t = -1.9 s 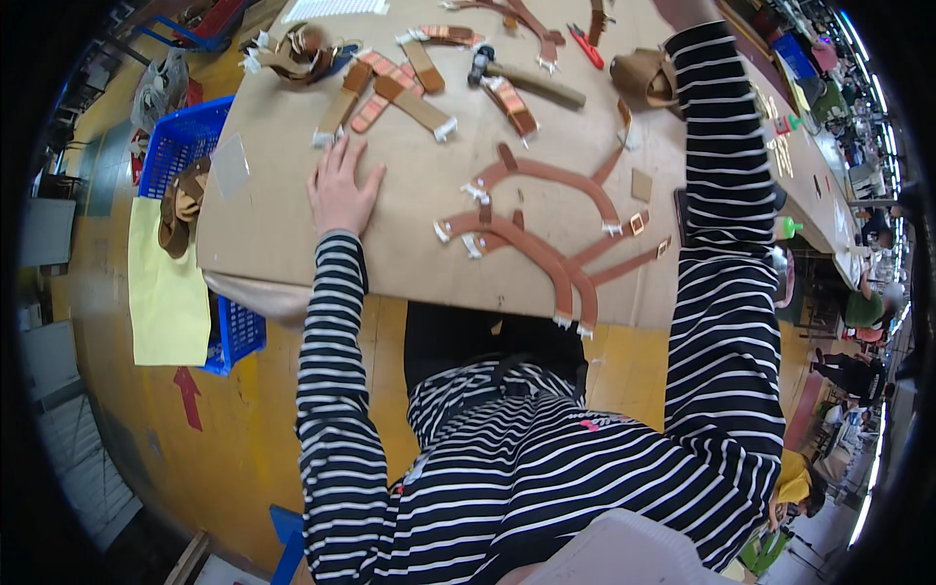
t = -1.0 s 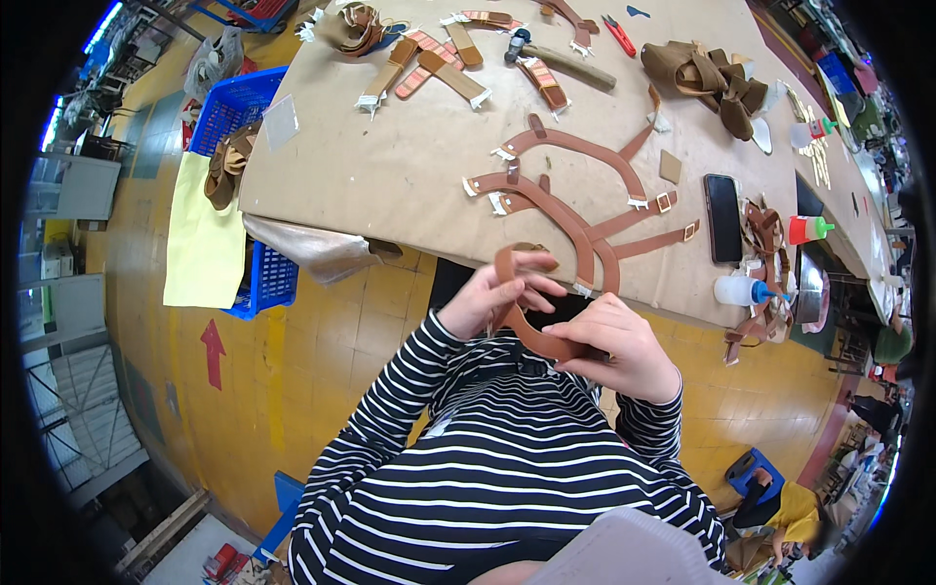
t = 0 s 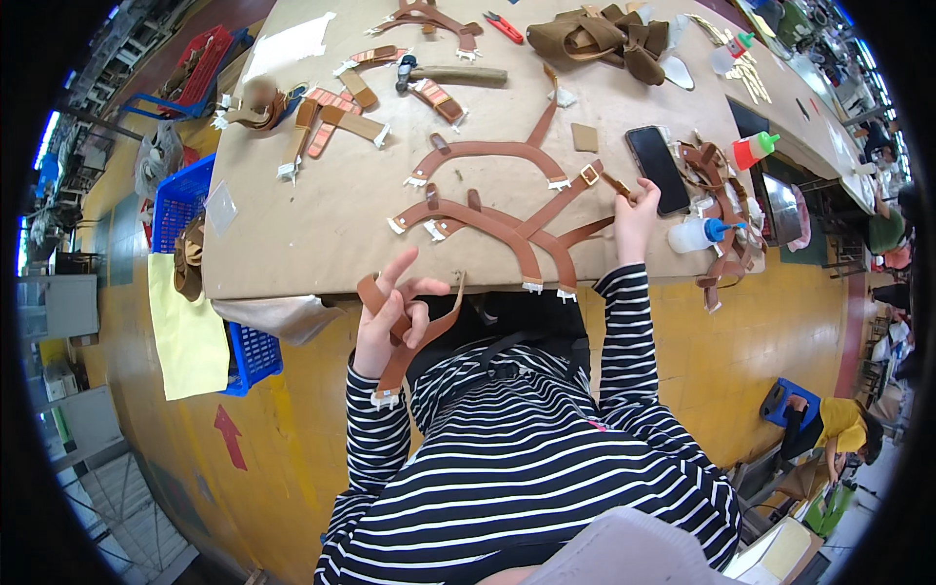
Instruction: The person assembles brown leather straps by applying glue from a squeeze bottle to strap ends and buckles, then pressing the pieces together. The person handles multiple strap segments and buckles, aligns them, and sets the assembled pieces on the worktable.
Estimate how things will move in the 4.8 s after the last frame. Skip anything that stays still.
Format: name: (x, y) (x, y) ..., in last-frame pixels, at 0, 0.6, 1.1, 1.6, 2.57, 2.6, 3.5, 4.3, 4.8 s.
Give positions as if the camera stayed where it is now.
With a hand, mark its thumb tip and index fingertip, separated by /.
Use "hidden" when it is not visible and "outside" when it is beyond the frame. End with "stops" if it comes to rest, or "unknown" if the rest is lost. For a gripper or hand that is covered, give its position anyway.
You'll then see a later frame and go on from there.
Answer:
brown leather sandal strap with gold buckle: (409, 336) (435, 320) (428, 307) (410, 216) (403, 360) (402, 346) (421, 346) (434, 331) (451, 365)
brown leather sandal strap with gold buckle: (553, 243) (631, 219) (651, 154) (504, 167) (464, 254) (455, 246) (486, 265) (472, 280) (452, 309)
left hand: (389, 287)/(424, 262) (444, 277)/(463, 250) (436, 270)/(452, 243) (525, 185)/(489, 121) (454, 260)/(441, 223) (454, 252)/(442, 218) (468, 290)/(465, 242) (461, 295)/(450, 301) (455, 284)/(472, 290)
right hand: (620, 193)/(636, 180) (692, 115)/(701, 70) outside (567, 96)/(490, 68) (482, 273)/(514, 256) (484, 265)/(521, 241) (478, 280)/(458, 302) (495, 269)/(511, 259) (485, 253)/(458, 254)

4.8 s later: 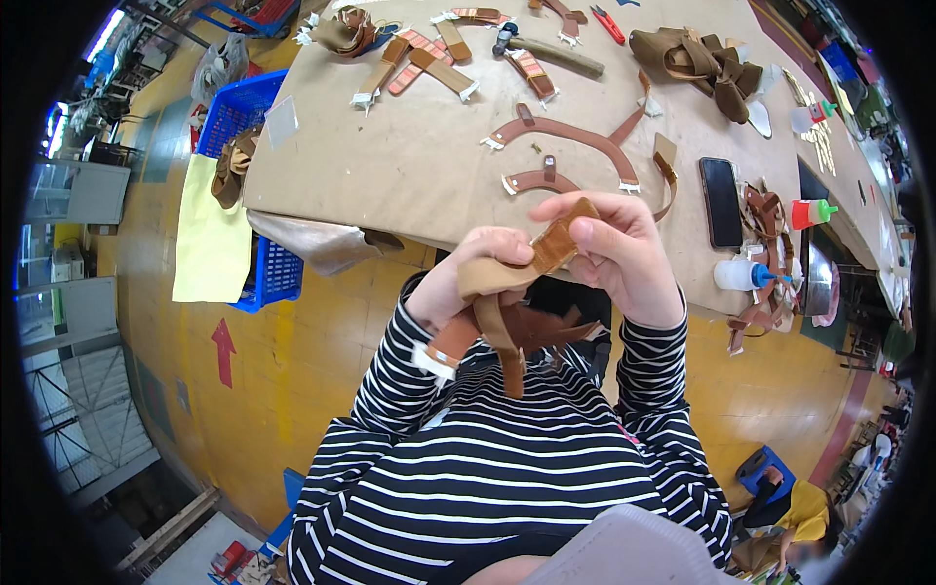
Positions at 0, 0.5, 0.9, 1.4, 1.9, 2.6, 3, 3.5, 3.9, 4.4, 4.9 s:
brown leather sandal strap with gold buckle: (494, 329) (496, 327) (499, 316) (513, 337) (510, 351) (506, 329) (510, 326) (465, 272) (497, 298) (481, 277) (474, 262)
brown leather sandal strap with gold buckle: (512, 272) (514, 262) (557, 255) (533, 254) (573, 286) (565, 286) (558, 282) (583, 206) (557, 250) (592, 290) (544, 305)
left hand: (524, 248)/(537, 259) (522, 232)/(534, 273) (543, 283)/(559, 250) (563, 262)/(552, 246) (557, 335)/(584, 277) (513, 264)/(539, 258) (523, 315)/(535, 312) (384, 212)/(416, 185) (486, 225)/(540, 225) (473, 269)/(486, 302) (515, 312)/(511, 309)
right hand: (571, 223)/(541, 218) (583, 195)/(559, 217) (657, 179)/(628, 212) (616, 198)/(579, 235) (711, 203)/(694, 220) (737, 222)/(714, 223) (731, 221)/(711, 222) (764, 235)/(748, 235) (695, 319)/(670, 350) (702, 225)/(690, 219) (581, 298)/(569, 273)

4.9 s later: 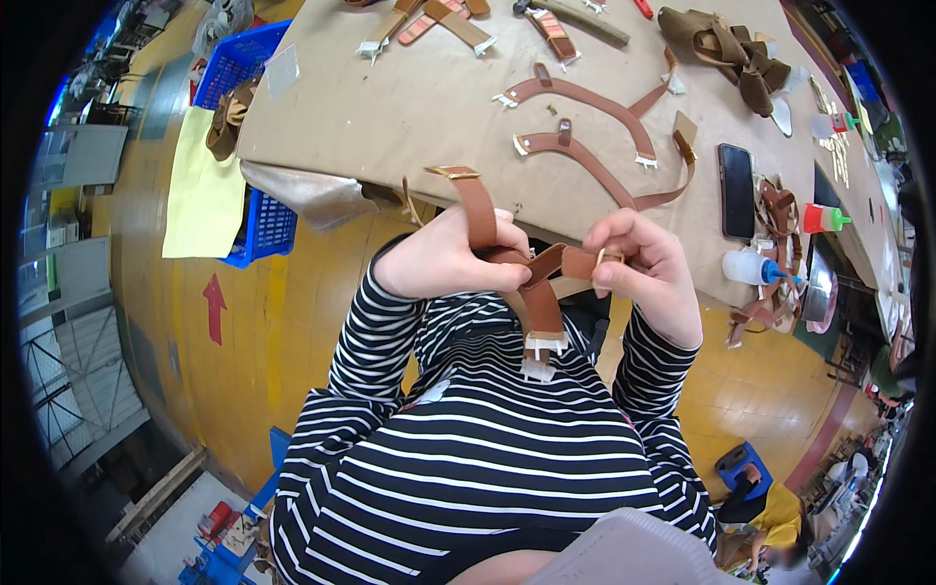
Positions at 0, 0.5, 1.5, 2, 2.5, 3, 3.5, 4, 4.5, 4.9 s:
brown leather sandal strap with gold buckle: (480, 222) (482, 229) (474, 236) (468, 237) (463, 248) (461, 250) (461, 247) (394, 151) (498, 232) (562, 242)
brown leather sandal strap with gold buckle: (553, 275) (519, 283) (558, 228) (557, 244) (554, 244) (554, 241) (552, 240) (365, 59) (317, 44) (317, 44)
left hand: (520, 280)/(515, 276) (511, 283)/(497, 274) (553, 233)/(558, 214) (540, 260)/(559, 227) (543, 258)/(555, 238) (536, 248)/(548, 235) (542, 238)/(543, 235) (321, 112)/(348, 98) (408, 175)/(491, 206) (499, 180)/(530, 212)
right hand: (593, 272)/(583, 243) (554, 316)/(557, 298) (594, 242)/(594, 225) (567, 270)/(571, 247) (557, 266)/(570, 248) (554, 267)/(585, 246) (560, 261)/(578, 245) (589, 232)/(610, 186) (531, 222)/(488, 212) (634, 219)/(620, 177)

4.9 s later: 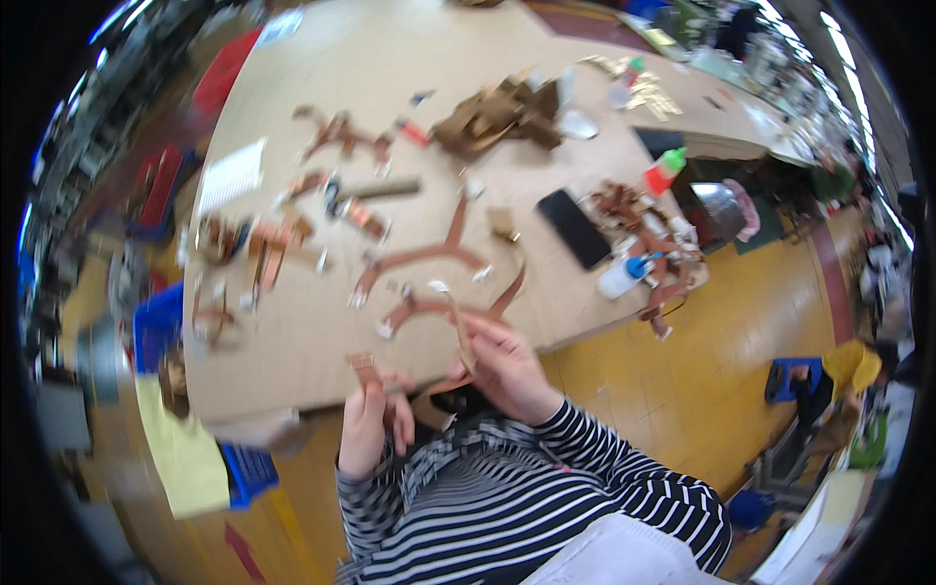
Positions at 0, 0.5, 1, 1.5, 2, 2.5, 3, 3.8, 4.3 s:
brown leather sandal strap with gold buckle: (436, 389) (428, 415) (450, 350) (453, 358) (413, 368) (436, 369) (411, 374) (445, 409) (435, 405)
left hand: (366, 377)/(406, 380) (392, 462)/(377, 483) (424, 406)/(421, 390) (415, 382)/(408, 370) (307, 380)/(326, 382) (359, 378)/(374, 363) (390, 374)/(410, 356) (411, 413)/(419, 348) (429, 409)/(427, 365)
right hand: (473, 341)/(454, 311) (454, 410)/(414, 367) (464, 344)/(463, 341) (480, 333)/(472, 329) (465, 367)/(454, 312) (507, 389)/(523, 287) (436, 391)/(413, 348) (469, 367)/(464, 346) (484, 385)/(474, 383)

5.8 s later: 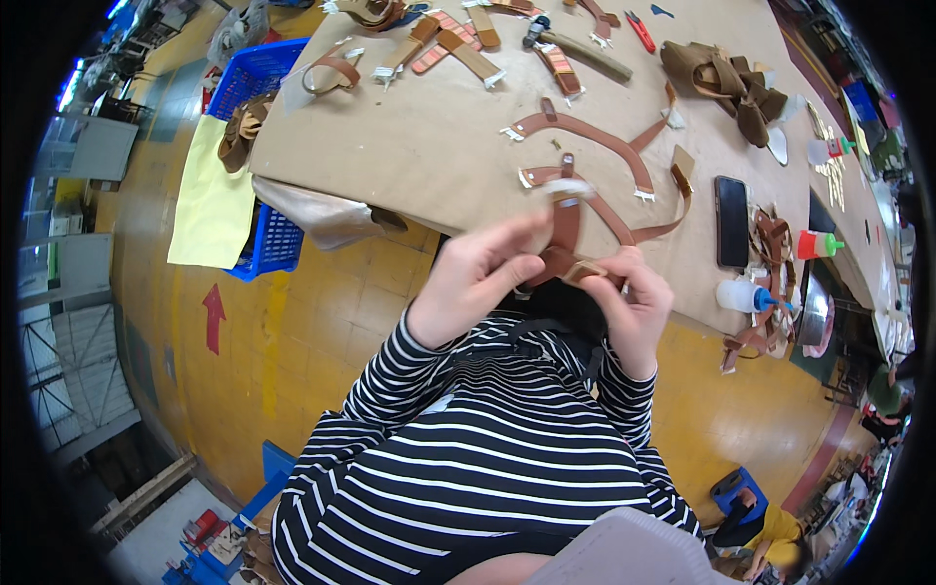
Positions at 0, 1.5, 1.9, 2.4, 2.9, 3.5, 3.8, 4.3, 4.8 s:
brown leather sandal strap with gold buckle: (563, 256) (625, 243) (646, 229) (652, 243) (576, 223) (457, 176) (272, 80) (298, 117) (296, 120)
brown leather sandal strap with gold buckle: (332, 70) (332, 70) (332, 70) (361, 69) (507, 163) (457, 171) (271, 76) (299, 114) (299, 117)
left hand: (542, 259)/(547, 222) outside (343, 154)/(335, 98) (335, 79)/(324, 75) (476, 167)/(494, 155) (443, 159)/(469, 170) (309, 108)/(310, 104) (324, 133)/(315, 121) (481, 175)/(484, 161)
right hand: (584, 278)/(591, 269) (661, 268)/(651, 261) (679, 263)/(667, 257) (675, 275)/(672, 272) (627, 241)/(606, 225) (586, 252)/(603, 227) (619, 276)/(625, 262) (656, 260)/(668, 242) (653, 228)/(689, 212)

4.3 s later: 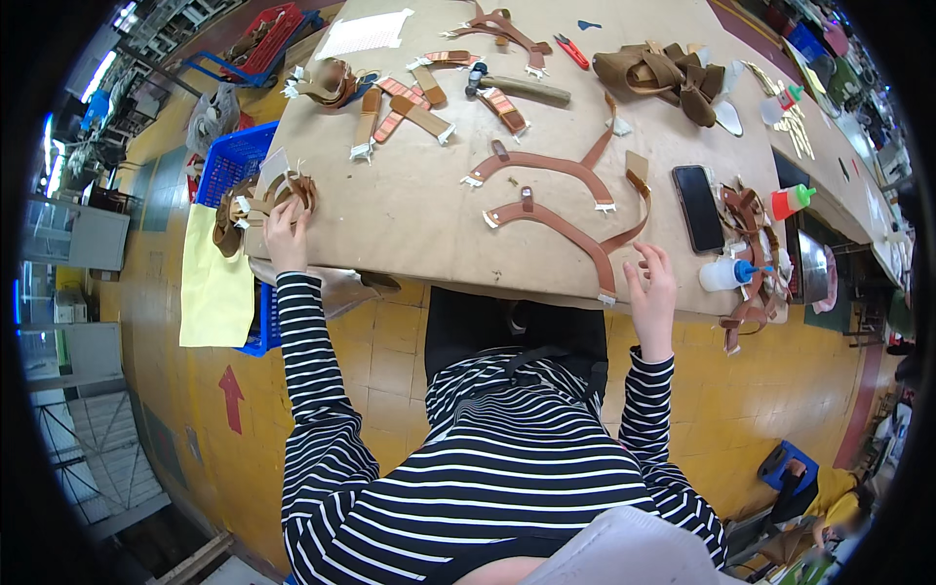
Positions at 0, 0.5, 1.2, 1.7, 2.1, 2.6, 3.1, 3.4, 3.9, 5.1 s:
brown leather sandal strap with gold buckle: (503, 29) (503, 29) (503, 29) (504, 30) (530, 42) (589, 44) (577, 76) (570, 67) (575, 32) (519, 236)
brown leather sandal strap with gold buckle: (496, 25) (496, 25) (496, 25) (496, 25) (516, 36) (554, 66) stops
left hand: (307, 211)/(297, 200) (452, 224)/(452, 212) (435, 188)/(418, 166) stops
right hand: (630, 264)/(637, 244) (623, 235)/(654, 210) (540, 72)/(543, 54) (530, 54)/(536, 32) (551, 57)/(551, 51) (620, 63)/(624, 63) (593, 90)/(593, 90) (577, 88)/(575, 83) (590, 29)/(568, 33) (585, 242)/(585, 235)

